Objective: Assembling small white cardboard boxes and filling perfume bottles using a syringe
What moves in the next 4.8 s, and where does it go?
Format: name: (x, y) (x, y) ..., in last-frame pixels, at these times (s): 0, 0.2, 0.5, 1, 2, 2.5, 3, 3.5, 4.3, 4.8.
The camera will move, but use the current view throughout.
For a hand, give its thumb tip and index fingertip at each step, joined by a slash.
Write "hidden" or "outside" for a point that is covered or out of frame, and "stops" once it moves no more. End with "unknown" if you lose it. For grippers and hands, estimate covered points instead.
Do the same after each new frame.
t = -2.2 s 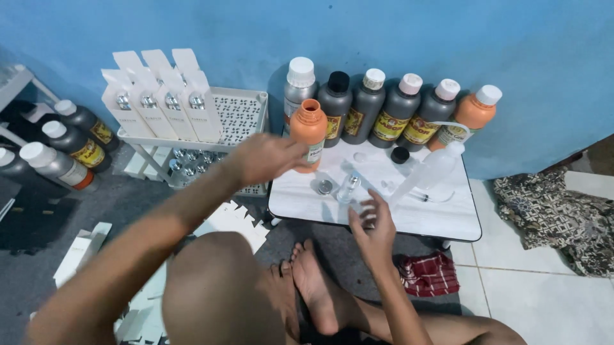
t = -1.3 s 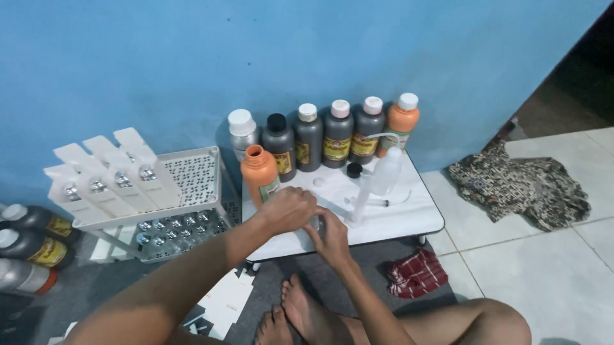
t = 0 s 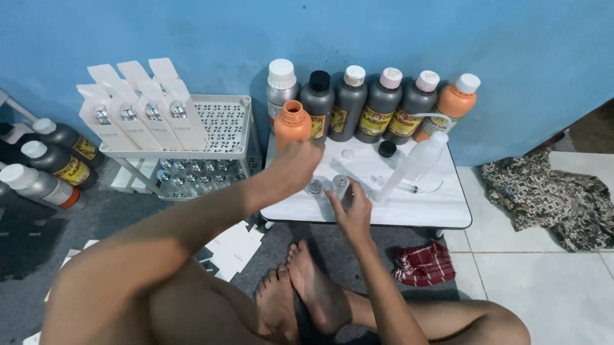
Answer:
open orange bottle with green label: (293, 130) (293, 130) (293, 130) (293, 130) (293, 130) (293, 130) (295, 139) (295, 137) (299, 143) (302, 144)
clear plastic syringe: (403, 186) (403, 186) (403, 186) (403, 186) (403, 186) (403, 186) (403, 186) (400, 190) (503, 181) (329, 92)
left hand: (312, 163)/(311, 164) (299, 176)/(309, 167) (298, 190)/(306, 172) (334, 163)/(332, 156) (335, 145)/(339, 143) (333, 102)/(334, 93) (304, 140)/(298, 96) (303, 145)/(293, 108) (301, 156)/(304, 119) (309, 147)/(309, 117)
right hand: (328, 193)/(343, 178) (327, 194)/(343, 179) (328, 194)/(344, 178) (333, 198)/(364, 182) (359, 208)/(392, 183) (417, 167)/(460, 153) (428, 191)/(435, 176) (392, 190)/(396, 175) (587, 216)/(559, 179) (348, 54)/(333, 57)

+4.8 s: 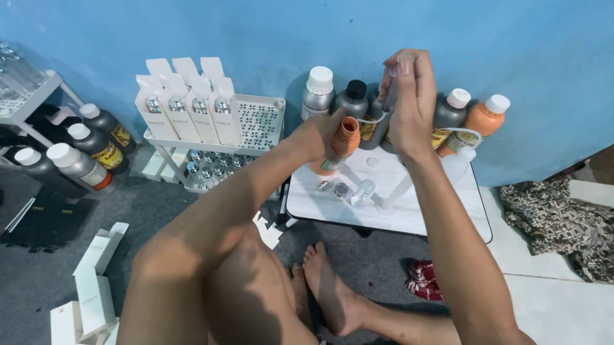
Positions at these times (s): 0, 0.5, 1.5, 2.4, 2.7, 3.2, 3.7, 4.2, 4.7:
open orange bottle with green label: (339, 147) (342, 147) (338, 148) (340, 154) (344, 152) (345, 150) (349, 152) (351, 151) (330, 144)
clear plastic syringe: (390, 96) (366, 103) (359, 109) (363, 116) (364, 113) (368, 110) (370, 110) (374, 105) (379, 78)
left hand: (341, 150)/(343, 122) (345, 156)/(349, 124) (332, 142)/(328, 142) (341, 157)/(341, 140) (345, 153)/(340, 146) (339, 152)/(333, 147) (343, 167)/(336, 142) (338, 161)/(336, 149) (338, 147)/(340, 119)
right hand: (405, 63)/(388, 65) (378, 78)/(373, 75) (368, 94)/(358, 86) (378, 87)/(366, 82) (379, 89)/(369, 74) (383, 84)/(371, 73) (384, 80)/(376, 66) (388, 75)/(382, 58) (397, 55)/(378, 60)

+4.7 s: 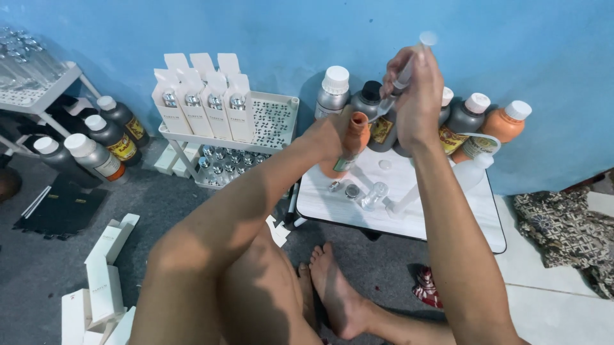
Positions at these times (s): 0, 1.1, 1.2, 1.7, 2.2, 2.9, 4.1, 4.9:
open orange bottle with green label: (348, 145) (349, 148) (354, 150) (361, 157) (363, 155) (362, 156) (348, 149) (348, 148)
clear plastic syringe: (403, 79) (395, 79) (386, 96) (385, 110) (392, 113) (428, 102) (566, 171) (557, 165)
left hand: (351, 148)/(354, 120) (341, 157)/(360, 121) (343, 160)/(358, 124) (356, 168)/(354, 141) (354, 168)/(355, 140) (358, 153)/(371, 128) (343, 158)/(347, 125) (342, 159)/(343, 125)
right hand: (420, 57)/(399, 61) (419, 59)/(397, 65) (395, 76)/(393, 65) (398, 88)/(381, 92) (414, 87)/(390, 104) (499, 69)/(438, 98) outside/(569, 192) outside/(556, 185)

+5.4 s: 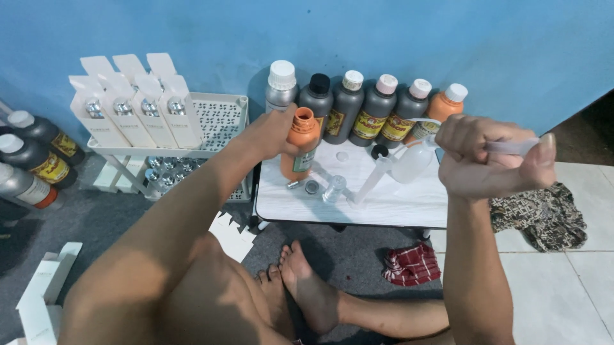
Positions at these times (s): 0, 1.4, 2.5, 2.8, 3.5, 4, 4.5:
right hand: (547, 156)/(490, 163) (546, 147)/(492, 160) (543, 148)/(494, 160) (542, 148)/(495, 159) (543, 149)/(495, 161) (538, 149)/(494, 160) (537, 146)/(492, 164)

